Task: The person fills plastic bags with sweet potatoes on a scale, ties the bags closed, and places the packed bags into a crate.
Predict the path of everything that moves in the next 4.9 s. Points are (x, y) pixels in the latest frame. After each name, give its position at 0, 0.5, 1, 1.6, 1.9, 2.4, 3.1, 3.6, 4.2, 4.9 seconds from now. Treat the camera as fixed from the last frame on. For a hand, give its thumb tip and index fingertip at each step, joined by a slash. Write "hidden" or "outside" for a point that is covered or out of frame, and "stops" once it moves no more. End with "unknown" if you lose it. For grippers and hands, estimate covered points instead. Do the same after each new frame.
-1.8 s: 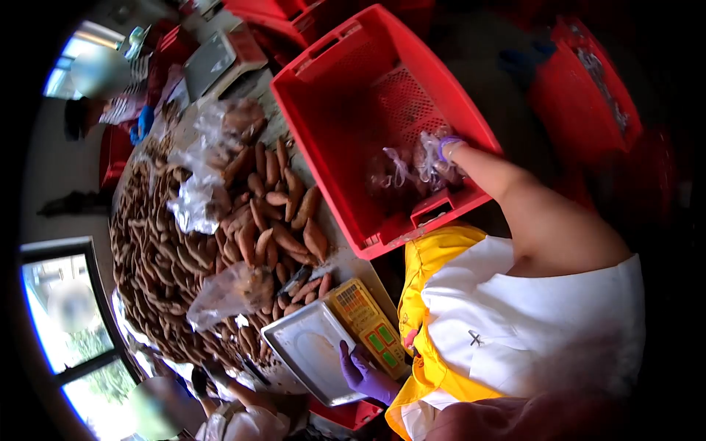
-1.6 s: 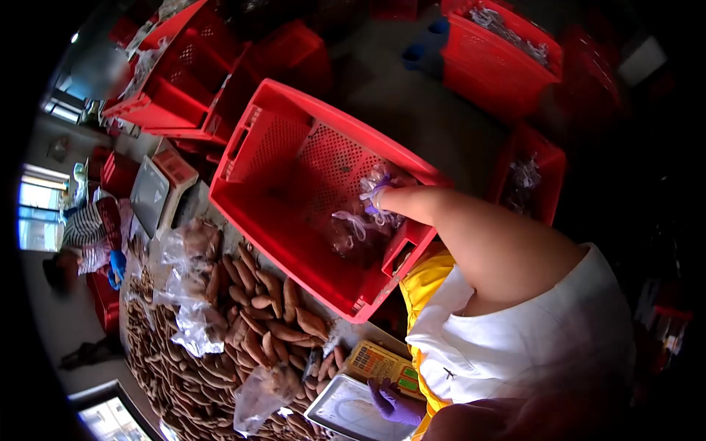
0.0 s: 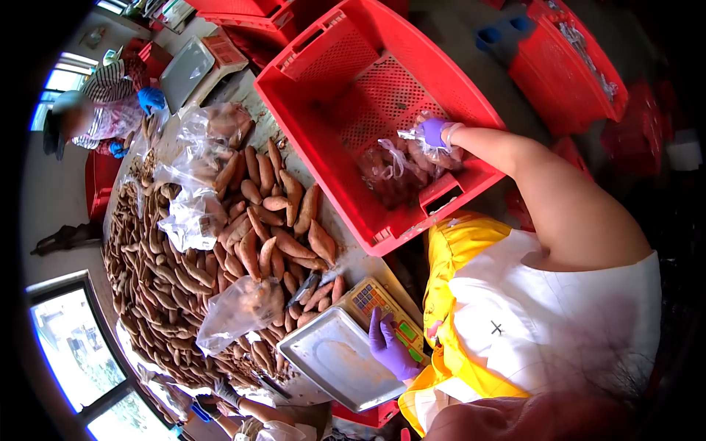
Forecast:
clear plastic bag of sweet potatoes with loop handles: (244, 312) (244, 312) (246, 320) (258, 420) (339, 387) (355, 407) (354, 409) (343, 416) (361, 404) (364, 378)
left hand: (386, 322)/(378, 311) (379, 343)/(370, 332) (386, 375)/(375, 369) (355, 435)/(341, 438) (339, 404)/(332, 408) (409, 414)/outside outside/(362, 439) outside outside/(355, 439) outside
right hand: (419, 133)/(415, 128) (359, 149)/(345, 133) (224, 345)/(188, 328) outside (308, 415)/(297, 424) (333, 393)/(284, 383) (314, 373)/(297, 381) (375, 409)/(372, 425) (346, 381)/(341, 371) (332, 355)/(328, 362)

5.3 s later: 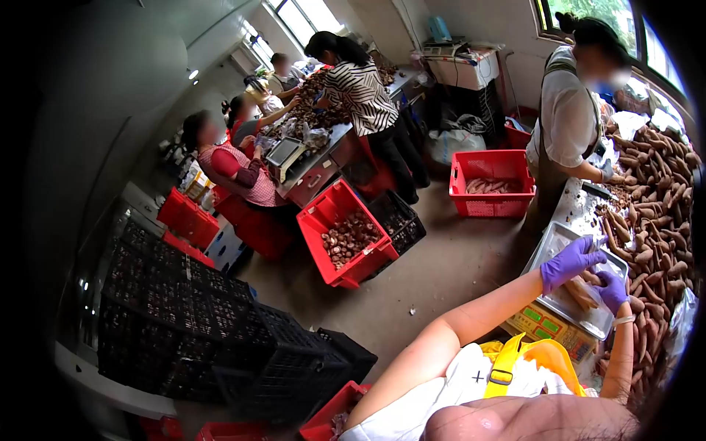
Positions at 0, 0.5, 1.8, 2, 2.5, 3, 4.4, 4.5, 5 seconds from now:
clear plastic bag of sweet potatoes with loop handles: (580, 289) (582, 292) (534, 284) (598, 284) (603, 281) (599, 274) (603, 285) (608, 282) (605, 290)
tapered sweet potato: hidden (601, 275) (596, 288) (597, 290) (637, 343) (627, 355) hidden hidden hidden
left hand: (603, 256)/(608, 238) (598, 258)/(600, 258) (477, 223)/(486, 204) (558, 216)/(562, 201) (567, 251)/(568, 243) (555, 243)/(554, 223) (571, 264)/(583, 249) (579, 277)/(593, 249) (611, 279)/(616, 269)
right hand: (595, 288)/(596, 277) (602, 285)/(604, 270) (594, 293)/(610, 274) (595, 301)/(603, 288) (630, 352)/(634, 348) (624, 361)/(624, 358) (627, 309)/(634, 303) (629, 304)/(627, 298) (612, 280)/(625, 256)

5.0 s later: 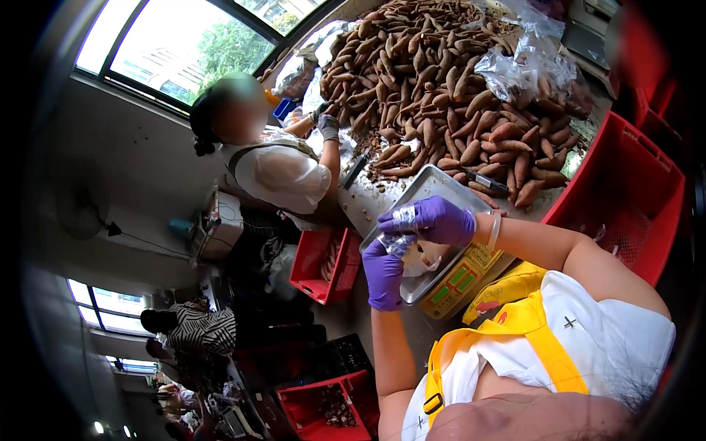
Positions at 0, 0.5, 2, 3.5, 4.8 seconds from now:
clear plastic bag of sweet potatoes with loop handles: (417, 254) (427, 252) (460, 250) (667, 328) (668, 313)
left hand: (410, 238)/(403, 225) (390, 262)/(387, 256) (431, 200)/(422, 184) (609, 237)/(609, 224) (589, 242)/(589, 231)
right hand: (408, 244)/(385, 226) (462, 257)/(462, 252) (459, 265)/(468, 260) (679, 322)/(680, 311) (682, 313)/(681, 313)

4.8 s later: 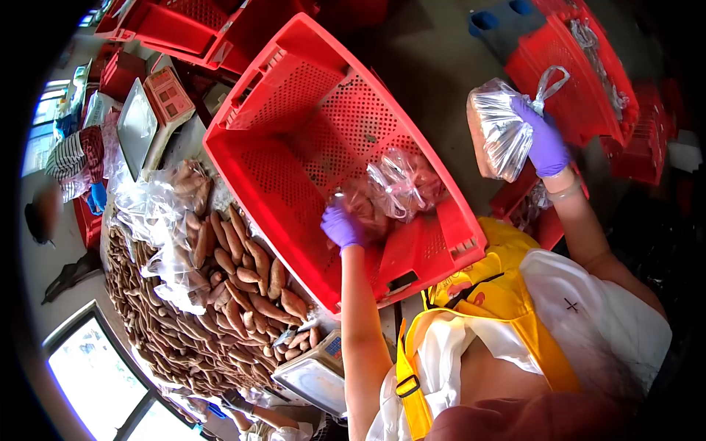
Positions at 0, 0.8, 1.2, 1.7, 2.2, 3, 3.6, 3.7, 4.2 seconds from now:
clear plastic bag of sweet potatoes with loop handles: (499, 130) (469, 170) (408, 203) (396, 187) (393, 191) (387, 188) (386, 192) (386, 192) (397, 190)
left hand: (356, 206)/(344, 201) (403, 192)/(392, 192) (390, 198)/(383, 192) (400, 203)/(394, 203) (420, 201)/(415, 196) (386, 200)/(377, 209) (388, 217)/(385, 212) (385, 222)/(382, 217) (399, 212)/(384, 190)
right hand: (517, 103)/(512, 98) (498, 165)/(481, 150) (388, 200)/(384, 183) (421, 207)/(419, 197) (403, 197)/(380, 179) (406, 220)/(406, 214) (412, 209)/(407, 204) (408, 205)/(401, 199) (383, 170)/(387, 163)

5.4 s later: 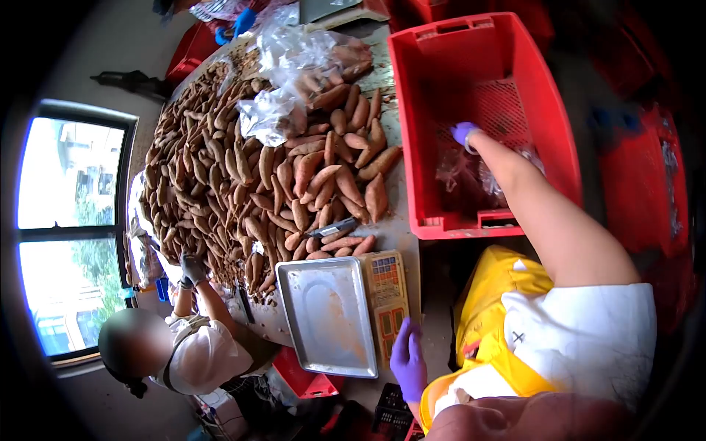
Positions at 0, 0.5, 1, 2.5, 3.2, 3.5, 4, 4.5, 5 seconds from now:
crumpled clear plastic bag of sweet potatoes: (272, 116) (272, 116) (260, 127) (332, 351) (300, 352) (309, 366) (291, 380) (318, 347) (313, 322)
left hand: (415, 335)/(408, 321) (373, 351)/(371, 337) (347, 365)/(344, 352) (382, 356)/(345, 369) (269, 399)/(266, 376) (299, 403)/(290, 379) (277, 434)/(258, 413) (316, 399)/(301, 396) (334, 348)/(289, 360)
right hand: (449, 134)/(456, 135) (356, 89)/(359, 72) (217, 116)/(223, 123) (356, 390)/(295, 372) (283, 272)/(270, 267) (284, 355)/(243, 336) (245, 344)/(235, 346) (312, 322)/(300, 311) (330, 322)/(308, 316)

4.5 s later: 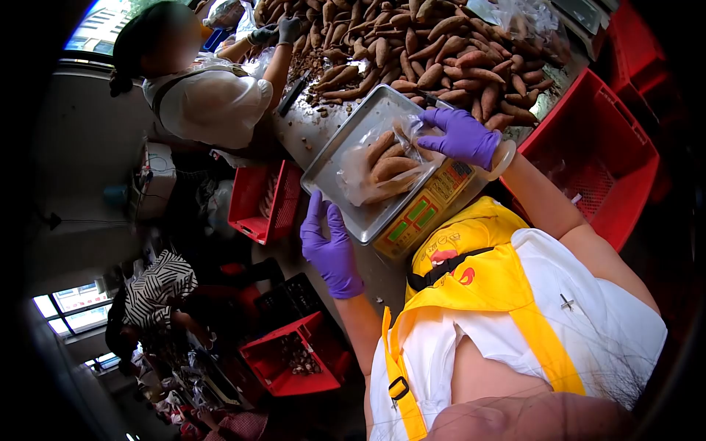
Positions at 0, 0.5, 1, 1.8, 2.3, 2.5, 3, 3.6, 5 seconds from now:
crumpled clear plastic bag of sweet potatoes: (382, 165) (398, 143) (392, 155) (375, 173) (383, 173) (383, 173) (386, 174) (387, 175) (381, 179)
left hand: (332, 208)/(317, 193) (403, 176)/(362, 145) (409, 164)/(393, 148) (302, 225)/(298, 187) (350, 221)/(324, 186) (348, 227)/(323, 192) (365, 218)/(331, 192) (321, 233)/(274, 227) (356, 165)/(351, 159)
right hand: (419, 137)/(413, 120) (405, 158)/(390, 137) (410, 143)/(414, 112) (379, 166)/(366, 154) (399, 174)/(398, 174) (394, 179)/(398, 178) (394, 198)/(409, 188) (474, 42)/(463, 40) (364, 152)/(353, 147)

